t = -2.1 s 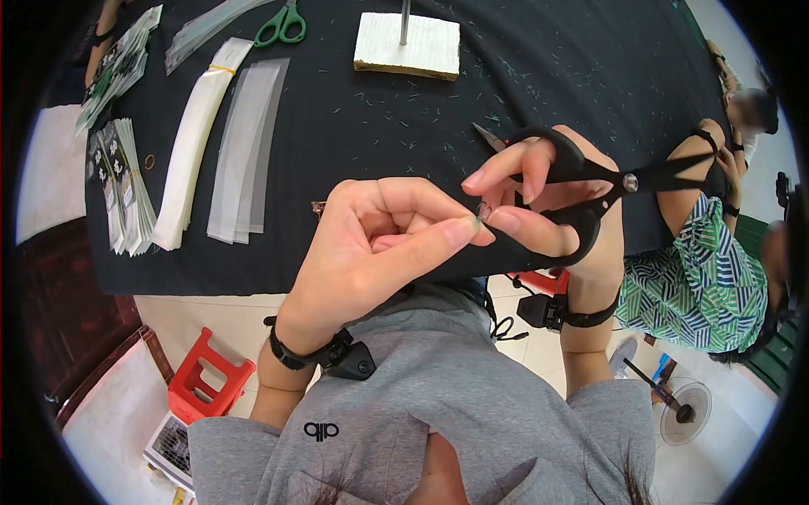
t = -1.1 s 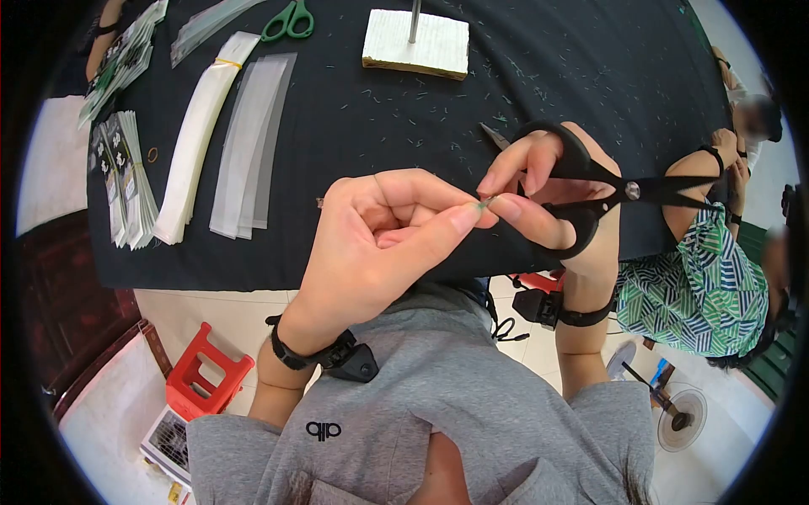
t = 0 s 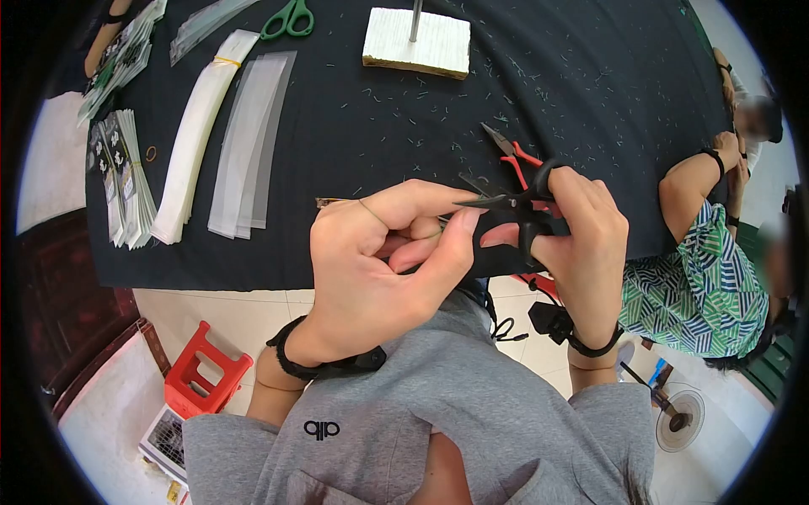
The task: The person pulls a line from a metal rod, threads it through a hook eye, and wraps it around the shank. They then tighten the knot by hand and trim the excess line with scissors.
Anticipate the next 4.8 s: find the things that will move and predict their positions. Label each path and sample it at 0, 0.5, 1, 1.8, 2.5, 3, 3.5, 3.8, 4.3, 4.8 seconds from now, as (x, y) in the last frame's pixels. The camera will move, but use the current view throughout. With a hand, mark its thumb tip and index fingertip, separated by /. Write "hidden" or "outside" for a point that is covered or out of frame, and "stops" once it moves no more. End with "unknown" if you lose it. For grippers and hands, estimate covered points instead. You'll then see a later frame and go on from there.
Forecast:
black scissors: (517, 201) (526, 203) (603, 156) stops
fishing hooks with green line: (482, 201) (485, 202) (482, 193) (492, 212) (490, 227) (492, 230) (494, 233) (494, 227) (487, 212) (481, 220)
left hand: (456, 219)/(472, 199) (461, 217)/(475, 206) (461, 206)/(476, 204) (465, 229)/(479, 216) (471, 235)/(485, 230) (470, 230)/(486, 235) (468, 241)/(481, 249) (468, 231)/(482, 235) (458, 216)/(469, 212) (454, 223)/(468, 217)
right hand: (496, 234)/(550, 203) (534, 217)/(554, 210) (605, 169)/(615, 165) (530, 201)/(535, 165) (493, 228)/(502, 208) (492, 234)/(507, 211) (489, 235)/(506, 218) (493, 233)/(509, 215) (502, 215)/(514, 201) (486, 230)/(496, 219)

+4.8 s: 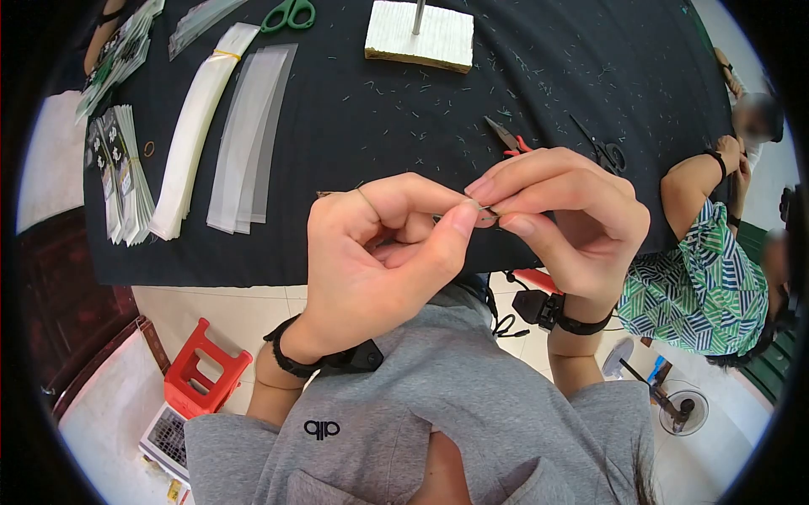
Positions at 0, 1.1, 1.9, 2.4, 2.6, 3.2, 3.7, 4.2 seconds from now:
fishing hooks with green line: (488, 212) (492, 221) (490, 223) (420, 193) (406, 189) (432, 249) (471, 197) hidden
left hand: (460, 216)/(474, 209) (467, 230)/(475, 213) (467, 231)/(475, 221) (404, 203)/(413, 193) (387, 200)/(396, 184) (407, 257)/(420, 245) (422, 213)/(453, 193) unknown
right hand: (493, 222)/(504, 211) (498, 227)/(510, 215) (497, 229)/(505, 214) (575, 152)/(577, 138) (549, 153)/(549, 137) (441, 259)/(441, 238) (510, 199)/(527, 191) unknown

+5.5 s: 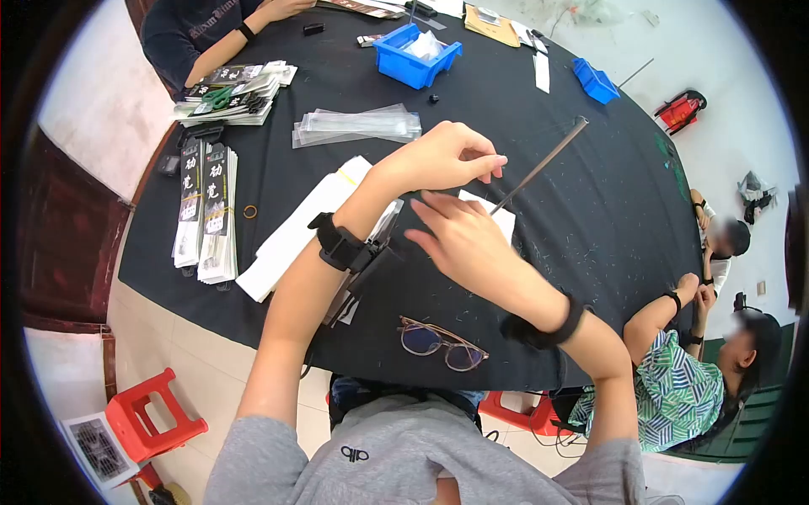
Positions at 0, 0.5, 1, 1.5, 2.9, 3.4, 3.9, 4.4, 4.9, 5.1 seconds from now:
fishing hooks with green line: (556, 135) (555, 138) (551, 139) (539, 135) (537, 138) (535, 138) (536, 140) (535, 142) (565, 151) (563, 151)
clear plastic sleeve: hidden hidden (394, 231) (646, 207) (650, 92) (650, 97) (645, 93) (586, 117) (543, 144) (544, 152)
left hand: (501, 165)/(493, 174) (503, 169)/(492, 176) (504, 170)/(493, 177) (499, 163)/(491, 173) (504, 171)/(493, 180) (500, 171)/(496, 175) (502, 171)/(498, 176) (485, 152)/(489, 161) (558, 119)/(564, 114) (564, 128)/(570, 123)
right hand: (416, 237)/(423, 216) (371, 223)/(377, 208) (418, 223)/(420, 195) (616, 208)/(590, 208) (597, 102)/(592, 93) (601, 113)/(592, 105) (601, 110)/(594, 102) (548, 157)/(545, 148) (504, 198)/(503, 194) (497, 203)/(496, 203)

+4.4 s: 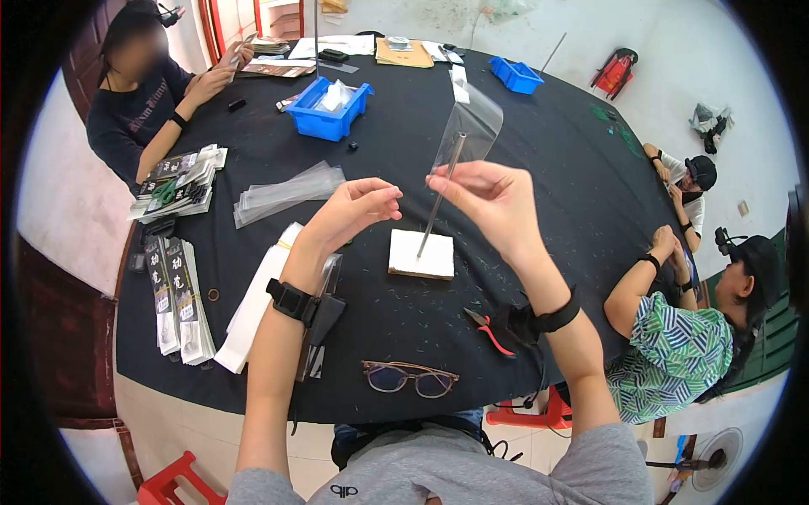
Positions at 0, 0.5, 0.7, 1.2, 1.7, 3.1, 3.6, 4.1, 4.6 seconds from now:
fishing hooks with green line: (439, 167) (450, 172) (449, 173) (446, 176) (389, 85) hidden hidden hidden hidden
clear plastic sleeve: (469, 129) (448, 166) (443, 176) (441, 180) (399, 97) hidden hidden hidden hidden
fishing hooks with green line: hidden hidden hidden hidden hidden hidden (564, 238) (556, 237) (533, 265)
left hand: (392, 193)/(400, 199) (431, 146)/(441, 136) (444, 151)/(451, 142) (447, 143)/(449, 138) (336, 12)/(361, 3) (71, 236)/(80, 172) (104, 216)/(109, 159) (106, 223)/(124, 161) (441, 235)/(462, 216)
right hand: (439, 183)/(438, 173) (422, 230)/(422, 226) (418, 236)/(419, 236) (416, 241)/(419, 219) (404, 90)/(407, 60) (537, 224)/(534, 215) (558, 247)/(560, 232) (560, 237)/(564, 236) (541, 260)/(549, 257)

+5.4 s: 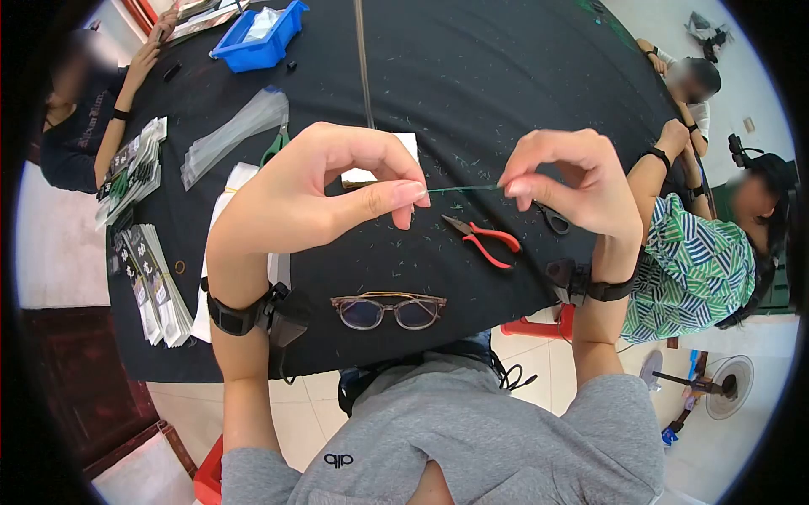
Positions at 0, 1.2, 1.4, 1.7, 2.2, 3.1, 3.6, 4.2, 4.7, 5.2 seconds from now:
fishing hooks with green line: (468, 188) (415, 172) (410, 176) (411, 178) (425, 175) (422, 166) (419, 167) (471, 202) (466, 217) (479, 205)
left hand: (417, 198)/(413, 202) (400, 112)/(449, 112) (400, 115)/(450, 113) (401, 113)/(448, 111) (404, 118)/(442, 118) (397, 116)/(431, 120) (406, 119)/(434, 127) (422, 181)/(430, 156) (442, 229)/(441, 200) (418, 199)/(411, 189)
right hand: (509, 192)/(505, 186) (417, 205)/(422, 185) (416, 202)/(425, 180) (412, 202)/(424, 181) (448, 197)/(458, 181) (434, 202)/(436, 170) (430, 197)/(432, 170) (491, 224)/(495, 202) (493, 241)/(495, 218) (519, 220)/(520, 204)

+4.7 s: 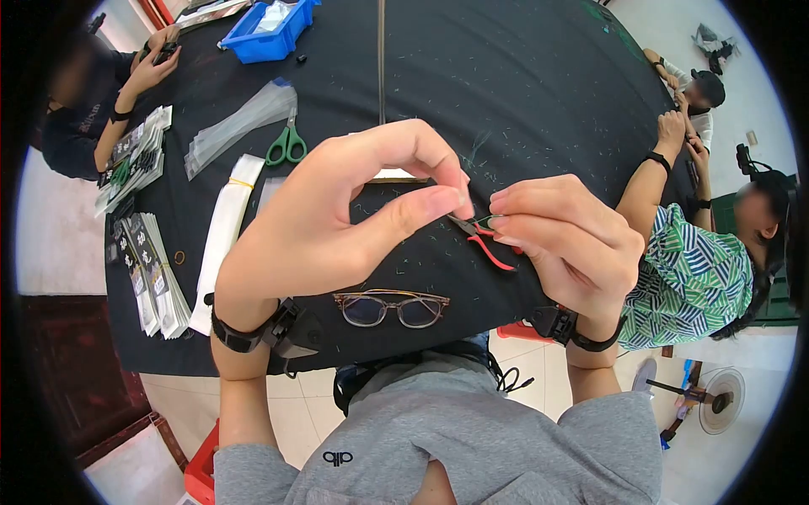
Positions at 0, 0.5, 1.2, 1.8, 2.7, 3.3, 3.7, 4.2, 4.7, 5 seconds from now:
fishing hooks with green line: (482, 218) (495, 206) (545, 163) (463, 223) (492, 211) (501, 217) (508, 208) (504, 200) (502, 201) (500, 194)
left hand: (458, 229)/(458, 200) (438, 198)/(431, 187) (438, 325)/(419, 325) (442, 151)/(473, 112) (467, 212)/(467, 202) (483, 220)/(486, 222) (491, 220)/(490, 216) (466, 217)/(480, 203) (464, 218)/(485, 203) (463, 210)/(481, 199)
right hand: (505, 243)/(510, 221) (531, 224)/(533, 208) (571, 160)/(576, 150) (477, 231)/(482, 225) (495, 226)/(504, 214) (513, 223)/(520, 212) (513, 211)/(524, 199) (493, 214)/(526, 188) (490, 217)/(516, 200) (488, 226)/(520, 204)

